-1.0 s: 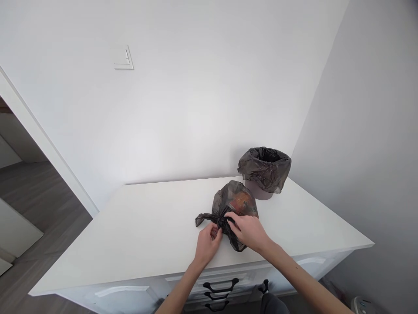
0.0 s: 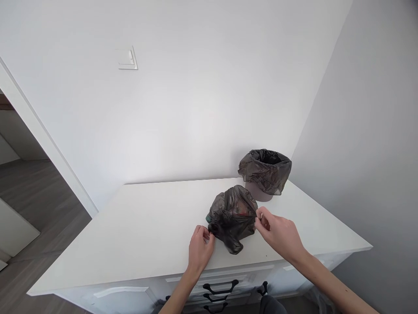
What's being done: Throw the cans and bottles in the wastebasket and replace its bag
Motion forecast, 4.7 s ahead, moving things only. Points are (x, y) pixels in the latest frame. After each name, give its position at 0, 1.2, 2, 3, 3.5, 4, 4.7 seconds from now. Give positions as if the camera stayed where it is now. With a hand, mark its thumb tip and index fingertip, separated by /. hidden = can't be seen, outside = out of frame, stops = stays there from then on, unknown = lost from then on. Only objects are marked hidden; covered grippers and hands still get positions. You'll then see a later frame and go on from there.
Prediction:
loose black plastic trash bag: (233, 215) (221, 219) (216, 232) (214, 231) (207, 237) (205, 239) (205, 240)
clear plastic bottle with teal cap: hidden hidden hidden (219, 241) (199, 242) (180, 221) (155, 193)
left hand: (211, 232)/(209, 239) (168, 218)/(166, 221) (210, 271)/(221, 261) (212, 257)/(208, 229) (190, 243)/(187, 231) unknown
right hand: (259, 219)/(261, 223) (259, 228)/(256, 223) (261, 229)/(260, 226) (256, 220)/(255, 221) stops

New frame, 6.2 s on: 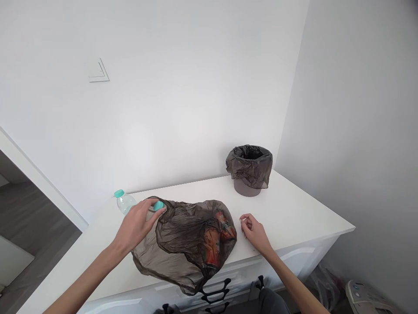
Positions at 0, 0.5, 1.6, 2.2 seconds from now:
clear plastic bottle with teal cap: (167, 215) (84, 213) (108, 224) (108, 224)
left hand: (164, 208)/(159, 205) (63, 206)/(51, 201) (171, 286)/(185, 260) (169, 295)/(188, 270)

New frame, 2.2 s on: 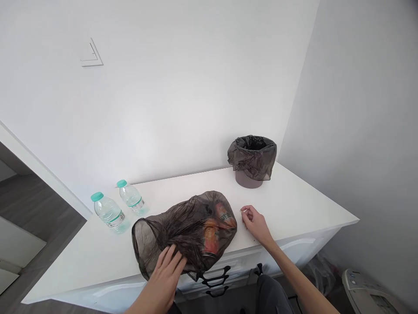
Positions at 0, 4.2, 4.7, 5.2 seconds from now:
loose black plastic trash bag: (186, 234) (200, 235) (201, 238) (200, 239)
orange soda can: (225, 215) hidden (135, 220) (133, 221)
right hand: (241, 211)/(242, 213) (251, 204)/(250, 210) stops

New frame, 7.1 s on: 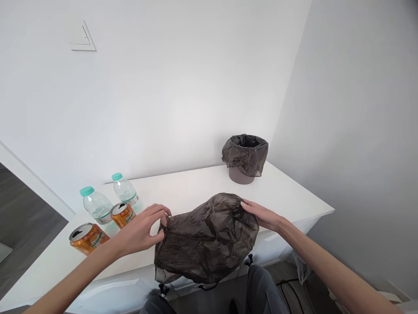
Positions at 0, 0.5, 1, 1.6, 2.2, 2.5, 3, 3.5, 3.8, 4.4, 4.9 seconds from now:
loose black plastic trash bag: (206, 240) (205, 214) (212, 218) (216, 219) (216, 228) (211, 224) (206, 225) (206, 217) (211, 215) (226, 220) (208, 229)
left hand: (160, 229)/(163, 230) (170, 180)/(178, 174) (212, 223)/(209, 207) (190, 262)/(196, 263) (215, 223)/(213, 209) (201, 209)/(199, 198) (170, 265)/(189, 246) (176, 202)/(173, 201) (217, 212)/(217, 198) (220, 223)/(225, 208) (209, 263)/(213, 267)
right hand: (239, 205)/(231, 203) (238, 205)/(238, 203) (249, 205)/(257, 205) (259, 209)/(259, 212) (235, 220)/(231, 205) (232, 217)/(229, 203) (248, 240)/(237, 217) (244, 214)/(245, 217) (244, 209)/(244, 208) (255, 219)/(254, 214) (209, 201)/(206, 210)

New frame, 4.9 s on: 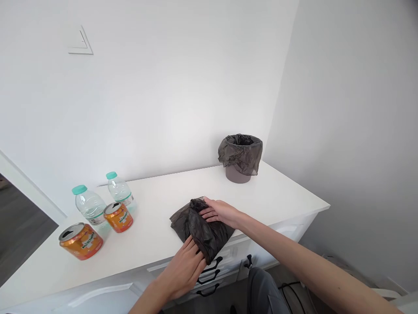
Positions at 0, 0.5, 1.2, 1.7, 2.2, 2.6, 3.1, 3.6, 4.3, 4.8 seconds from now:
loose black plastic trash bag: (202, 227) (197, 223) (197, 228) (199, 227) (200, 228) (202, 231) (267, 195) (270, 199) stops
small mauve wastebasket with black liner: (240, 158) (240, 158) (240, 158) (240, 158) (240, 158) (240, 158) (240, 158) (240, 158) (237, 158) (216, 172)
left hand: (204, 261)/(208, 266) (197, 247)/(202, 236) (194, 230)/(201, 215) (193, 232)/(200, 216) (169, 235)/(176, 222) (162, 235)/(163, 224) (163, 234)/(163, 224) (165, 231)/(166, 223) (160, 236)/(163, 229) (157, 239)/(162, 234)
right hand: (203, 198)/(201, 208) (199, 211)/(203, 201) (198, 225)/(192, 212) (198, 231)/(196, 214) (210, 224)/(211, 209) (215, 228)/(217, 219) (275, 185)/(273, 175) (251, 197)/(254, 188) (240, 154)/(241, 145) (220, 164)/(221, 162)

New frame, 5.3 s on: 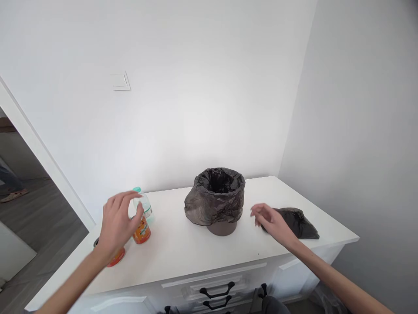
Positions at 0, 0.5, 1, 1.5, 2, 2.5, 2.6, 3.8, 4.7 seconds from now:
clear plastic bottle with teal cap: (144, 206) (147, 205) (195, 154) (218, 183) hidden hidden hidden hidden hidden
clear plastic bottle with teal cap: (121, 216) (121, 216) (121, 216) (121, 216) (121, 216) (121, 216) (118, 223) (225, 193) (222, 198)
orange soda can: (140, 230) (140, 230) (140, 230) (140, 230) (140, 230) (140, 230) (140, 230) (140, 230) (148, 204)
left hand: (143, 206)/(145, 198) (148, 193)/(148, 189) (191, 146)/(187, 135) (226, 179)/(224, 175) (203, 183)/(199, 174) (126, 198)/(123, 191) (119, 202)/(120, 197) (227, 179)/(233, 174) (146, 200)/(144, 189)
right hand: (255, 212)/(252, 212) (255, 226)/(253, 230) (256, 228)/(254, 231) (257, 227)/(254, 230) (250, 184)/(249, 178) (230, 185)/(231, 177) (231, 185)/(231, 177) (236, 175)/(230, 172) (234, 180)/(229, 177)

